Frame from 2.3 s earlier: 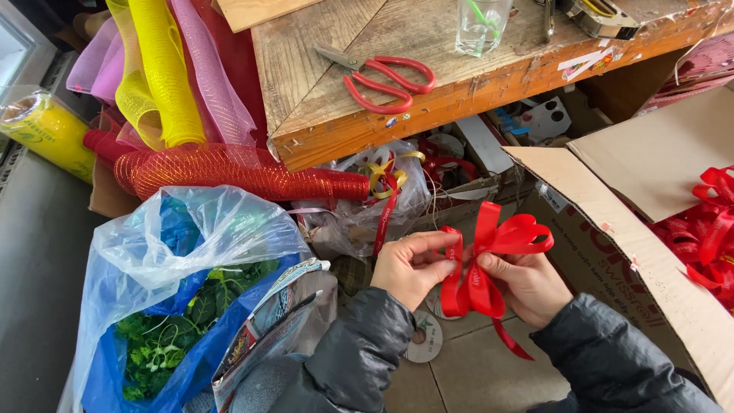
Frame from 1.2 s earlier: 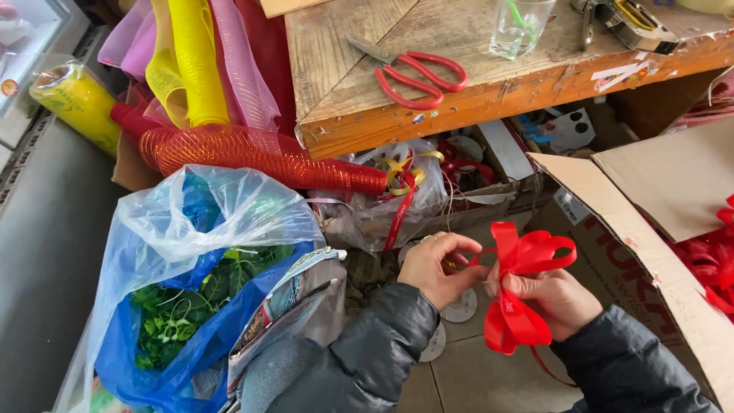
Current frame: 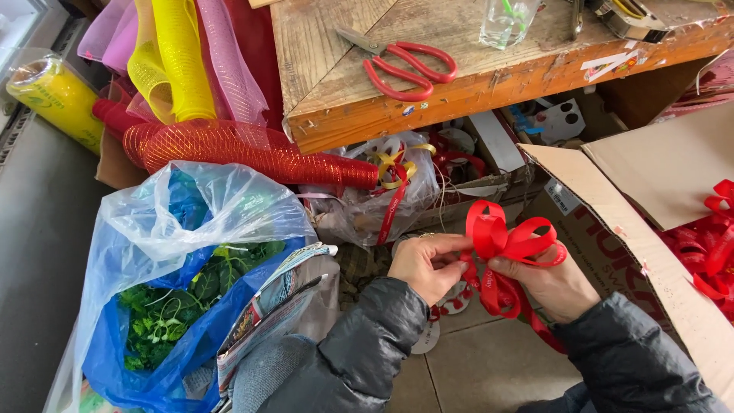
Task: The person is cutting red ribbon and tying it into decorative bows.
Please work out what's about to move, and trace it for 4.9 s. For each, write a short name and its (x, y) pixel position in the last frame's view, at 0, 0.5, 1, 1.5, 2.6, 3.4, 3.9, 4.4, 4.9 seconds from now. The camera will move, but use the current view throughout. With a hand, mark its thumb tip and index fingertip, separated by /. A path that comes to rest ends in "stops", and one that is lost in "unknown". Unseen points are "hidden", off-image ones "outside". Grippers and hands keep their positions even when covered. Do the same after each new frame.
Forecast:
red ribbon bow: (502, 255) (500, 254) (505, 252) (499, 256) outside (469, 343) (493, 256) (517, 258) (512, 257)
left hand: (465, 263)/(474, 241) (468, 263)/(473, 238) (469, 263)/(472, 232) (475, 268)/(480, 239) (425, 254)/(442, 255) (492, 305)/(486, 316) (442, 223)/(438, 217) (477, 265)/(473, 235) (481, 268)/(480, 235)
right hand: (489, 263)/(495, 256) (478, 262)/(487, 253) (485, 255)/(494, 250) (480, 264)/(484, 249) outside (460, 333)/(452, 326) (482, 261)/(480, 248) (500, 264)/(497, 239) (497, 259)/(495, 240)

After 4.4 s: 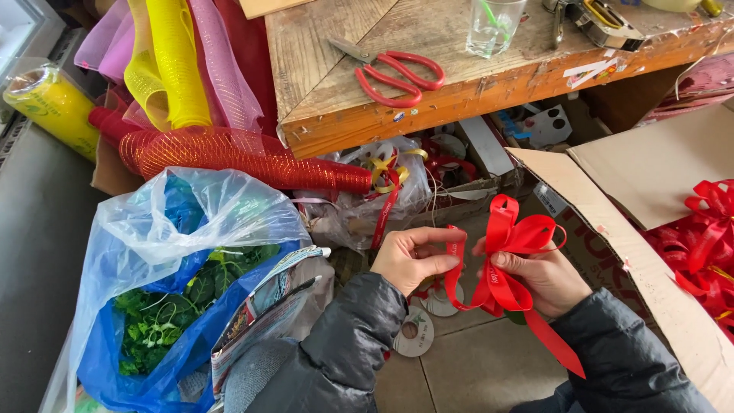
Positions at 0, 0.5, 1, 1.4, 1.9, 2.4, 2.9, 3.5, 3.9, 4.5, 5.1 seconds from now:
red ribbon bow: (502, 255) (499, 254) (484, 254) (483, 253) (478, 254) (477, 249) (485, 246) (480, 248) (375, 190) (331, 180) (332, 176)
left hand: (464, 262)/(460, 233) (468, 265)/(468, 233) (464, 265)/(469, 238) (470, 259)/(471, 236) (479, 266)/(459, 254) (465, 258)/(454, 253) (468, 264)/(458, 255) (459, 254)/(460, 246) (367, 207)/(368, 202) (328, 195)/(327, 193) (327, 191)/(325, 190)
right hand: (487, 261)/(484, 237) (484, 257)/(483, 238) (470, 259)/(477, 247) (463, 256)/(463, 240) (460, 261)/(464, 246) (459, 254)/(464, 243) (462, 247)/(465, 244) (451, 252)/(466, 244) (479, 215)/(479, 216) (404, 288)/(402, 284) (473, 202)/(473, 204)

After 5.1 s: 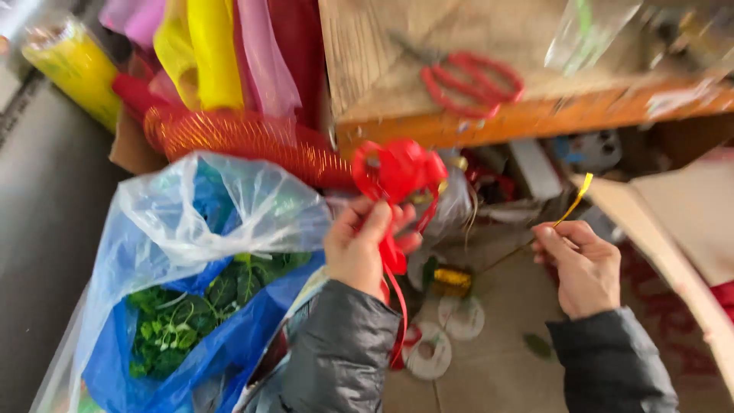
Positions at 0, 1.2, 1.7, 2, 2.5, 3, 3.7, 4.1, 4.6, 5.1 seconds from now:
red ribbon bow: (393, 189) (362, 178) (362, 176) (363, 178) (422, 194) (461, 227) (499, 241) (521, 251) (532, 264) (517, 254)
red-handled scissors: (459, 78) (526, 290) (466, 286) (470, 102) (454, 55) stops
gold twist tie: (570, 210) (317, 193) (313, 197) (316, 197) (374, 196) (434, 220) (531, 259) (506, 284) (538, 297) (523, 281)
spool of gold twist tie: (452, 279) (465, 267) stops
left hand: (386, 206)/(383, 204) (359, 191)/(358, 189) (359, 198)/(361, 196) (361, 196)/(362, 194) (413, 211)/(412, 212) (450, 238)/(448, 234) (486, 251)/(476, 248) (494, 260)/(490, 257) (508, 279)/(515, 272) (501, 259)/(499, 244)
right hand: (535, 233)/(534, 235) (519, 273)/(491, 260) (486, 264)/(429, 280) (473, 115)/(482, 102) (466, 237)/(442, 238) (514, 281)/(506, 289) (557, 266)/(544, 257) (513, 295)/(519, 275) (524, 296)/(521, 282) (562, 291)/(550, 285)

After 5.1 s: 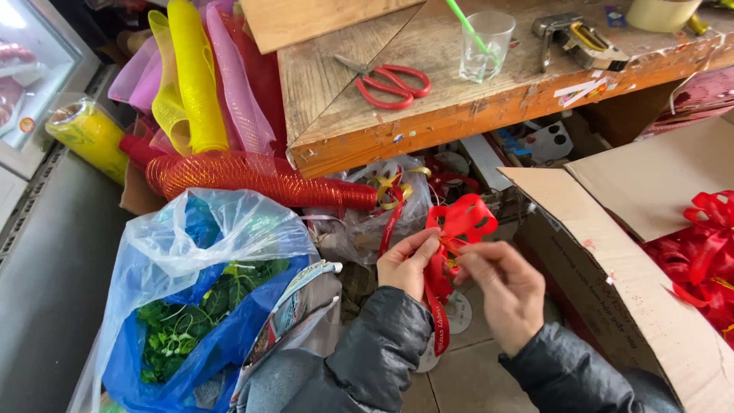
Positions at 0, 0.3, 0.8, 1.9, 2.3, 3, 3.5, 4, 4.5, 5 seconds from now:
red ribbon bow: (451, 235) (453, 233) (442, 244) (450, 249) (462, 256) (469, 249) (456, 245) (479, 259) (452, 248) (450, 251)
gold twist tie: (452, 255) (459, 244) (443, 253) (448, 255) (489, 264) (504, 236) (476, 256) (480, 280) (463, 241) (461, 260)
left hand: (436, 241)/(437, 230) (436, 238)/(439, 230) (433, 245)/(436, 238) (446, 255)/(447, 247) (459, 261)/(463, 254) (472, 271)/(483, 269) (449, 255)/(452, 251) (472, 274)/(469, 267) (452, 257)/(444, 249) (451, 257)/(446, 249)
right hand: (474, 255)/(466, 253) (467, 263)/(466, 244) (456, 269)/(438, 256) (467, 272)/(447, 260) (465, 262)/(456, 250) (491, 241)/(483, 241) (498, 239)/(491, 246) (490, 246)/(483, 236) (466, 272)/(464, 248) (462, 269)/(461, 260)

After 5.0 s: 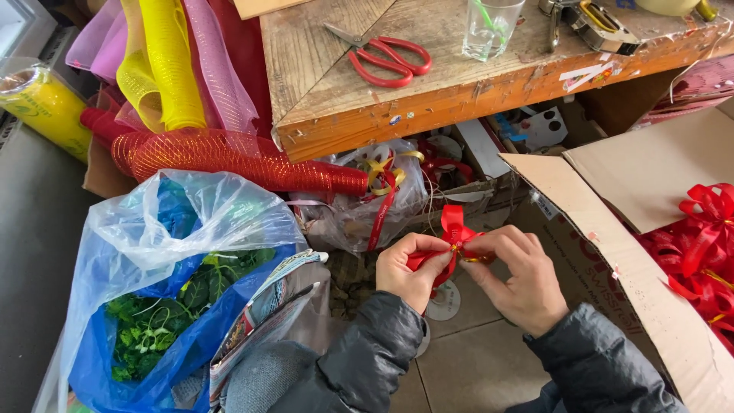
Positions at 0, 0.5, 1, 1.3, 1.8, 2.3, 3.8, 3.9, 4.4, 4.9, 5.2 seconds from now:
red ribbon bow: (453, 244) (454, 243) (446, 239) (452, 242) (464, 246) (446, 249) (461, 236) (459, 239) (491, 244) (460, 250) (463, 252)
gold twist tie: (464, 255) (460, 250) (453, 253) (467, 272) (463, 258) (453, 266) (463, 232) (461, 239) (470, 243) (449, 252) (463, 251)
left hand: (453, 251)/(448, 243) (452, 254)/(454, 252) (440, 249)/(439, 248) (444, 252)/(444, 251) (460, 259)/(458, 257) (452, 261)/(443, 247) (449, 244)/(452, 237) (454, 250)/(452, 241) (476, 263)/(468, 247) (470, 254)/(446, 236) (458, 251)/(450, 244)
right hand: (465, 264)/(464, 255) (466, 248)/(463, 256) (463, 258)/(464, 254) (460, 263)/(456, 254) (470, 250)/(465, 256) (457, 257)/(457, 248) (496, 264)/(494, 251) (479, 264)/(475, 250) (499, 234)/(496, 232) (472, 257)/(472, 242) (492, 253)/(486, 242)

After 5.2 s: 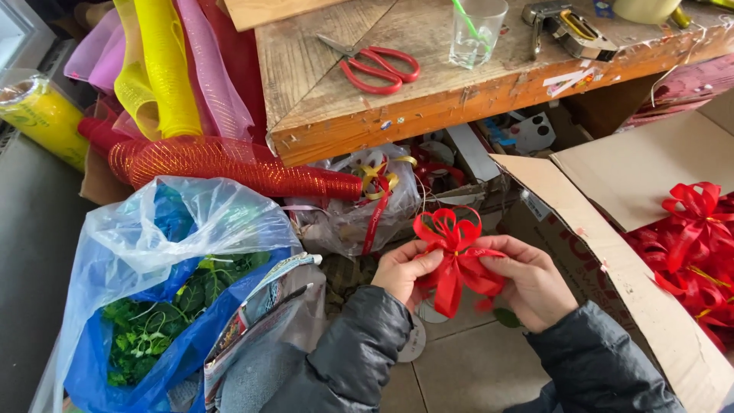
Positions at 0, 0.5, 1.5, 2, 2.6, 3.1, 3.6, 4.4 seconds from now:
red ribbon bow: (453, 255) (467, 267) (453, 277) (447, 258) (453, 258) (451, 260) (450, 269) (443, 273)
gold twist tie: (453, 254) (463, 273) (444, 253) (440, 260) (439, 264) (453, 260) (438, 269) (426, 262)
left hand: (448, 254)/(441, 248) (471, 276)/(461, 255) (463, 271)/(445, 262) (458, 267)/(434, 249) (447, 282)/(434, 249) (456, 274)/(445, 253) (454, 286)/(445, 271) (442, 264)/(431, 261)
right hand: (480, 255)/(475, 245) (483, 247)/(479, 225) (470, 249)/(469, 256) (446, 273)/(459, 240) (461, 273)/(466, 248) (457, 274)/(462, 243) (474, 271)/(470, 246) (445, 275)/(450, 259)

